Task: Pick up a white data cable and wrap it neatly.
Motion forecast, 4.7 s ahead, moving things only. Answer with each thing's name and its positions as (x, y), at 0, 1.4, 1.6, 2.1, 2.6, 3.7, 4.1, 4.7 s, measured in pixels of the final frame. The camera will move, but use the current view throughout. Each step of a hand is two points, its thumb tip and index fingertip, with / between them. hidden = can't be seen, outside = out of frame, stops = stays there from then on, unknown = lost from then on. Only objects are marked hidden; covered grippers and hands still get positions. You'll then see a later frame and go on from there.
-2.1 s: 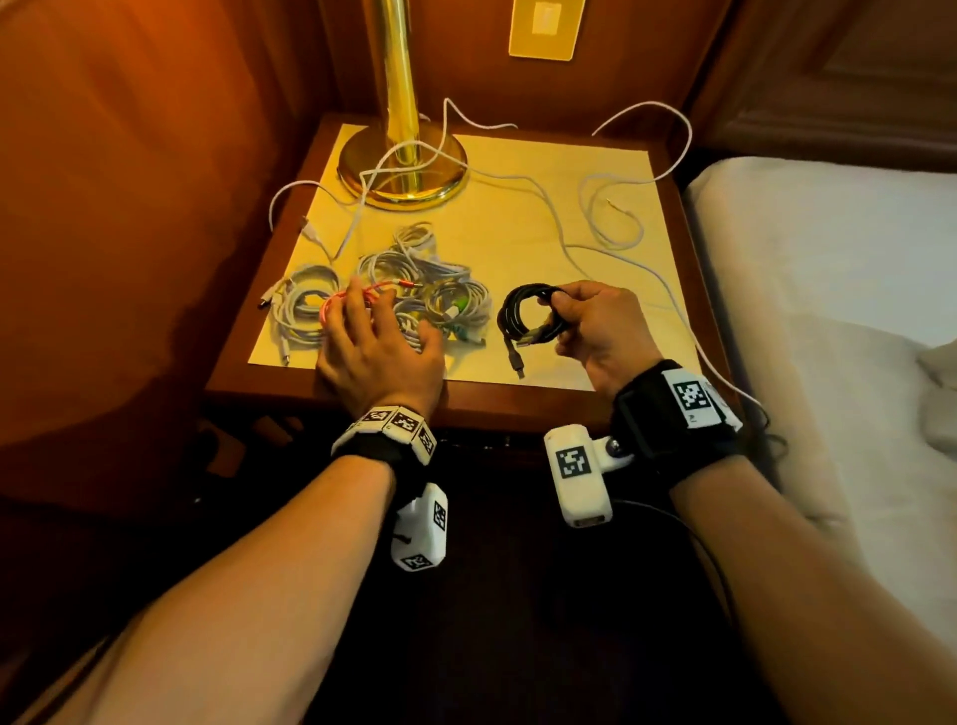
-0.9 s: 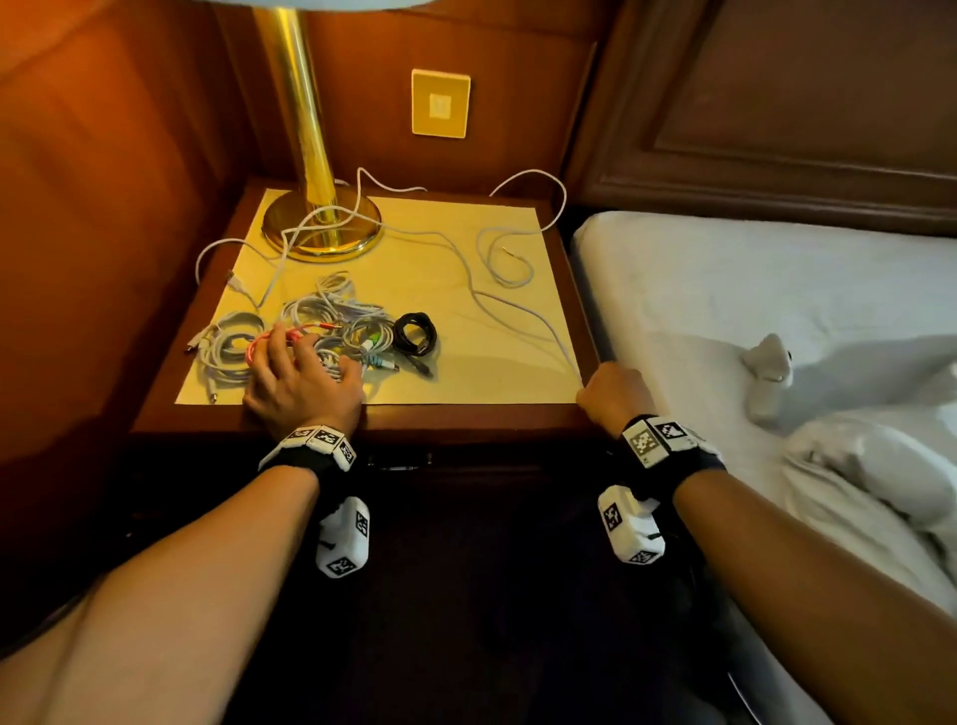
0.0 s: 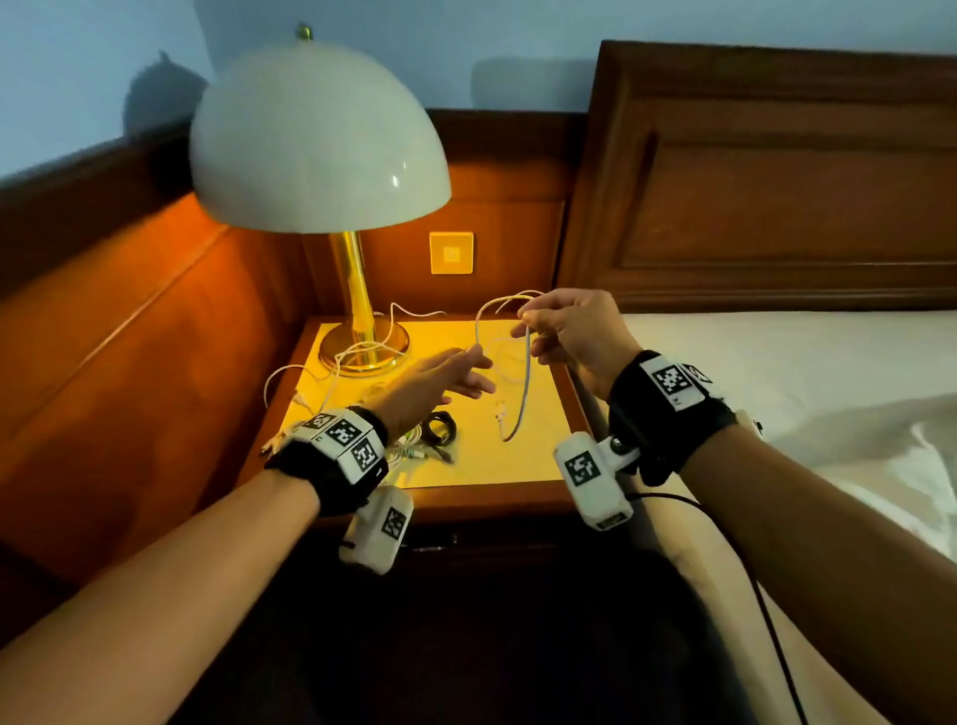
long white data cable: (516, 299) (384, 108) (353, 137) (354, 59) (381, 0) (348, 276) (353, 261) (322, 238)
left hand: (485, 349)/(493, 370) outside outside outside/(135, 24) outside/(43, 16) (223, 236)/(261, 251) (356, 262)/(377, 291) (246, 178)/(250, 215)
right hand: (530, 316)/(521, 319) (472, 194)/(479, 214) (467, 236)/(465, 267) (437, 44)/(416, 47) outside (363, 245)/(355, 251) (370, 247)/(388, 275) (390, 328)/(388, 338)

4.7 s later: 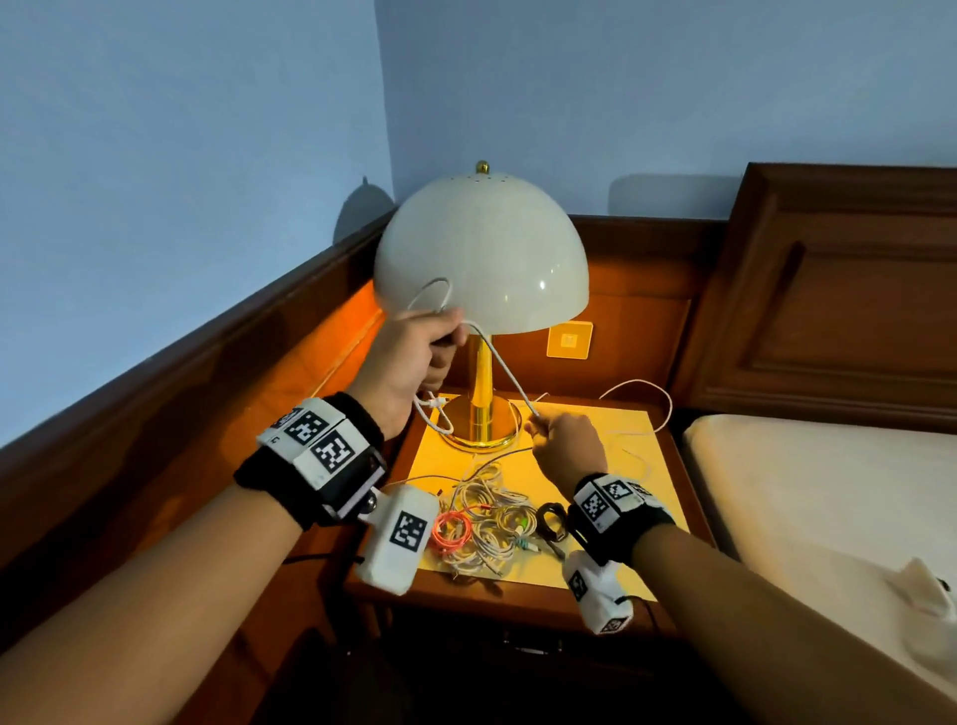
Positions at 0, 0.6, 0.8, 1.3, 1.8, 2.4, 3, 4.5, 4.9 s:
long white data cable: (490, 347) (432, 321) (442, 271) (532, 256) (578, 299) (656, 318) (541, 428) (590, 593) (571, 579)
left hand: (455, 308)/(459, 343) (359, 280)/(377, 316) (330, 287)/(354, 316) (408, 309)/(436, 327) (464, 326)/(485, 344) (472, 344)/(494, 362) (406, 360)/(426, 368) (552, 581)/(534, 621) (478, 551)/(482, 582)
right hand: (531, 425)/(526, 433) (471, 457)/(466, 474) (516, 400)/(500, 400) (638, 343)/(636, 348) (688, 373)/(690, 381) (796, 297)/(786, 321) (659, 542)/(687, 574) (620, 610)/(650, 624) (659, 636)/(679, 645)

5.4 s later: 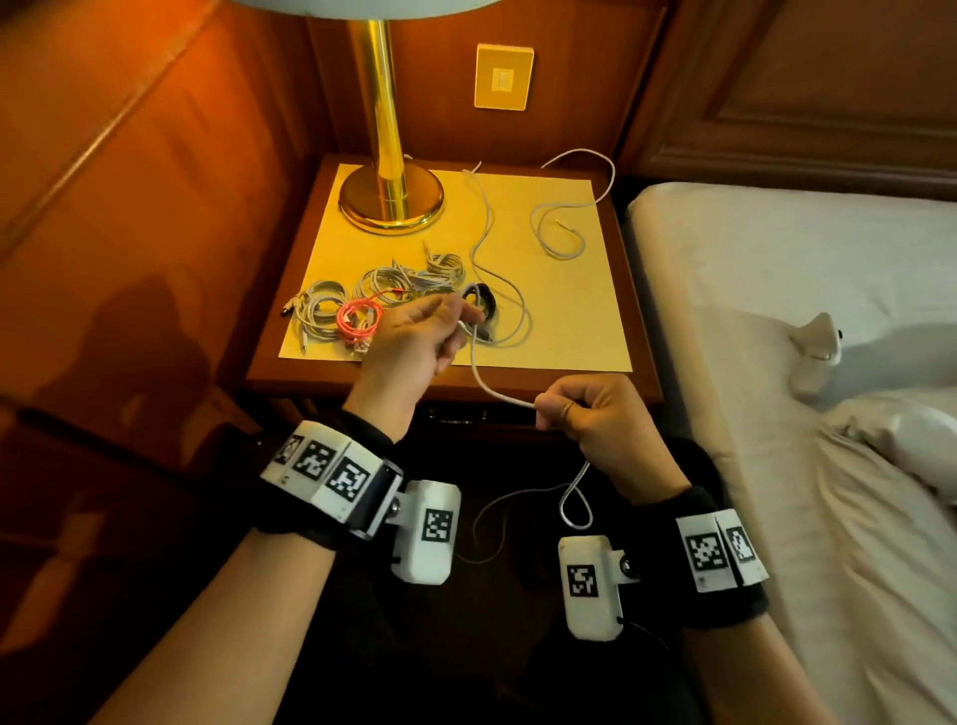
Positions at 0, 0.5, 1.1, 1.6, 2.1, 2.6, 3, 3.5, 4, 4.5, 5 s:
long white data cable: (481, 384) (518, 352) (511, 372) (453, 336) (481, 406) (515, 419) (454, 366) (467, 381) (515, 424) (502, 414) (491, 404)
left hand: (454, 297)/(481, 322) (492, 338)/(516, 377) (485, 346)/(476, 371) (393, 316)/(407, 331) (464, 343)/(484, 377) (504, 364)/(518, 410) (412, 335)/(402, 356) (443, 331)/(468, 360) (498, 374)/(513, 410) (484, 376)/(479, 407) (468, 364)/(451, 390)
right hand: (536, 392)/(544, 424) (564, 327)/(555, 369) (547, 367)/(549, 401) (555, 409)/(565, 422) (528, 392)/(531, 419) (538, 365)/(543, 395) (541, 415)/(551, 423) (492, 451)/(500, 472) (538, 367)/(539, 395) (516, 403)/(517, 437) (515, 409)/(521, 423)

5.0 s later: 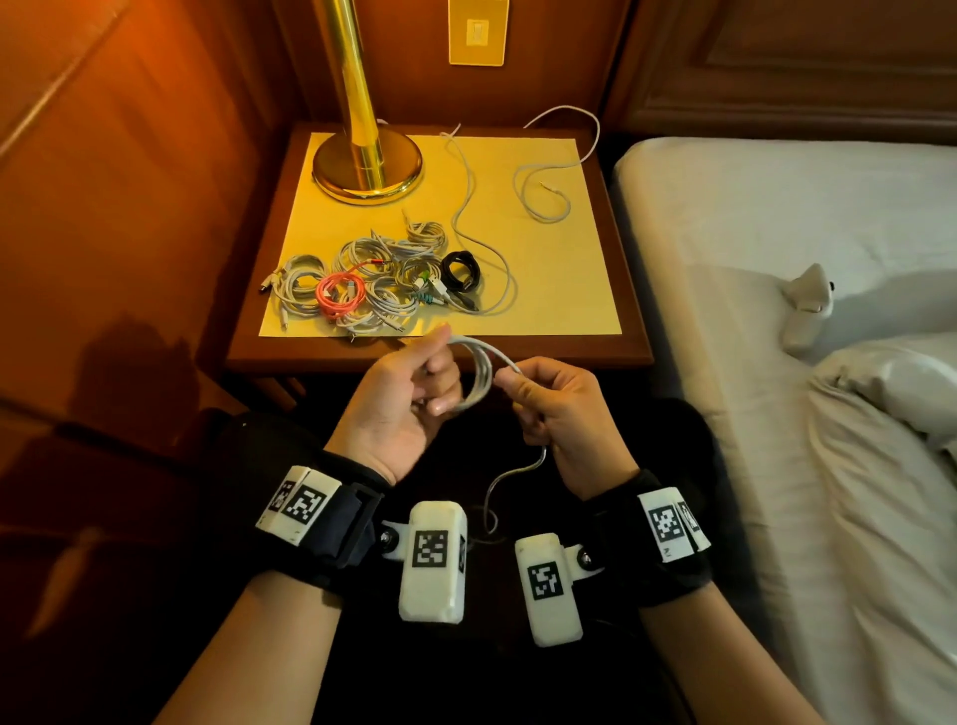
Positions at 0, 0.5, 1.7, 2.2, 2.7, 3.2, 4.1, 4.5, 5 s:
long white data cable: (474, 369) (412, 331) (503, 413) (430, 348) (428, 356) (499, 404) (408, 341) (445, 354) (495, 397)
left hand: (447, 328)/(431, 356) (366, 304)/(358, 323) (493, 361)/(494, 404) (386, 322)/(386, 341) (408, 319)/(437, 338) (498, 370)/(515, 404) (369, 318)/(378, 330) (438, 331)/(454, 342) (497, 380)/(511, 402)
right hand: (500, 374)/(506, 388) (534, 383)/(544, 400) (520, 364)/(541, 382) (543, 399)/(556, 406) (504, 419)/(521, 433) (536, 369)/(550, 391) (548, 403)/(555, 414) (508, 413)/(508, 440) (529, 368)/(542, 383)

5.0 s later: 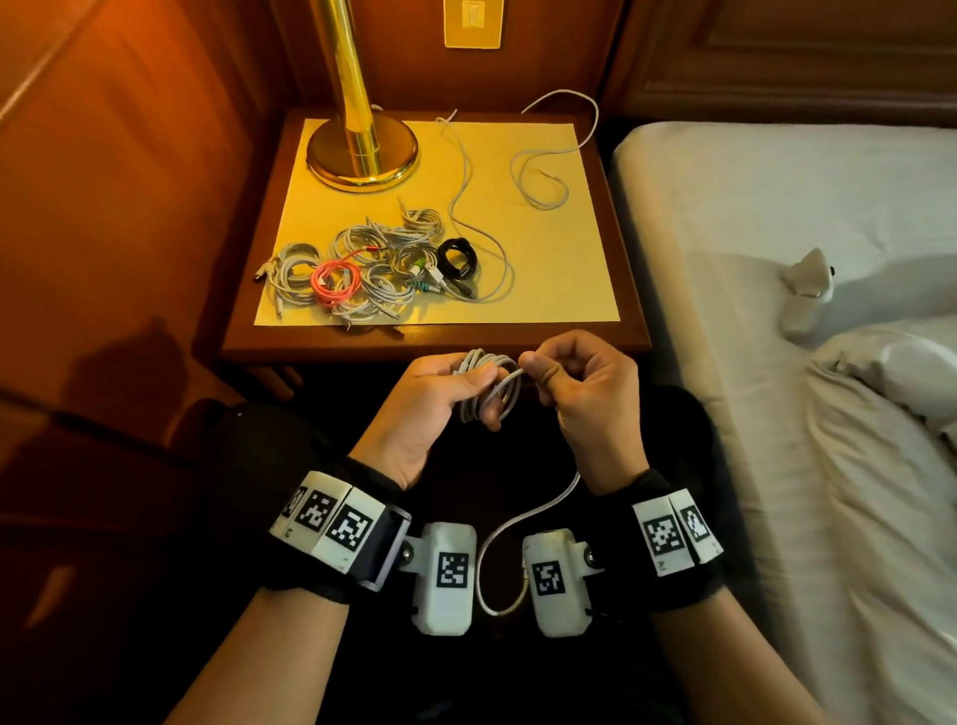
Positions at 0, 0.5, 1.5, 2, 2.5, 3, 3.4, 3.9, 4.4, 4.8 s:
long white data cable: (490, 383) (485, 402) (448, 347) (477, 403) (450, 376) (450, 345) (458, 360) (478, 413) (476, 430) (494, 403)
left hand: (492, 366)/(507, 387) (497, 381)/(496, 406) (465, 335)/(466, 369) (480, 375)/(489, 403) (446, 345)/(455, 370) (440, 323)/(450, 343) (471, 349)/(469, 374) (477, 362)/(489, 401) (489, 358)/(478, 420) (518, 412)/(507, 371)
right hand: (525, 353)/(538, 369) (519, 376)/(539, 390) (462, 434)/(471, 449) (488, 391)/(521, 393) (529, 379)/(539, 392) (488, 414)/(488, 428) (478, 438)/(461, 446) (481, 400)/(503, 368) (465, 428)/(483, 428) (504, 409)/(516, 421)

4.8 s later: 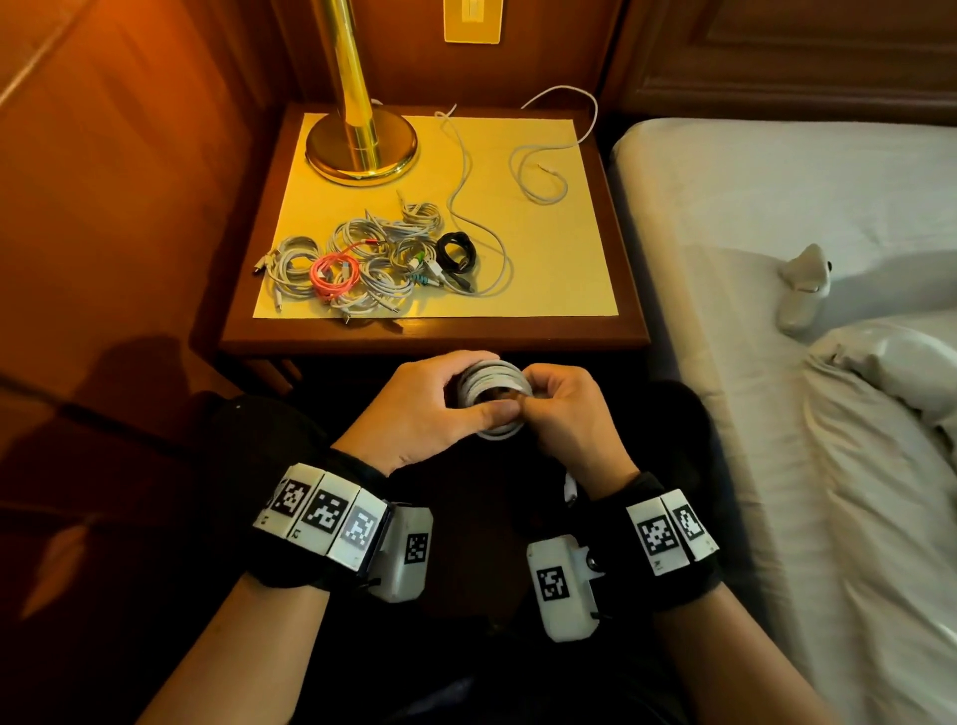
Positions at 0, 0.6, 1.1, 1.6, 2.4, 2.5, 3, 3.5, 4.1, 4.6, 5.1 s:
long white data cable: (492, 393) (479, 368) (498, 405) (487, 391) (488, 388) (488, 393) (487, 396) (488, 396) (472, 378) (469, 375) (467, 365)
left hand: (517, 401)/(506, 361) (467, 336)/(484, 339) (514, 360)/(513, 383) (483, 347)/(493, 361) (496, 376)/(481, 374) (491, 383)/(480, 379) (492, 381)/(481, 377) (490, 386)/(490, 368) (469, 361)/(457, 340) (469, 359)/(465, 354) (463, 347)/(460, 343)
right hand: (502, 399)/(514, 412) (477, 370)/(501, 365) (525, 369)/(519, 366) (514, 370)/(494, 368) (499, 390)/(495, 376) (495, 393)/(494, 380) (495, 399)/(500, 389) (499, 391)/(494, 382) (490, 392)/(501, 409) (499, 376)/(515, 403) (492, 374)/(499, 389)

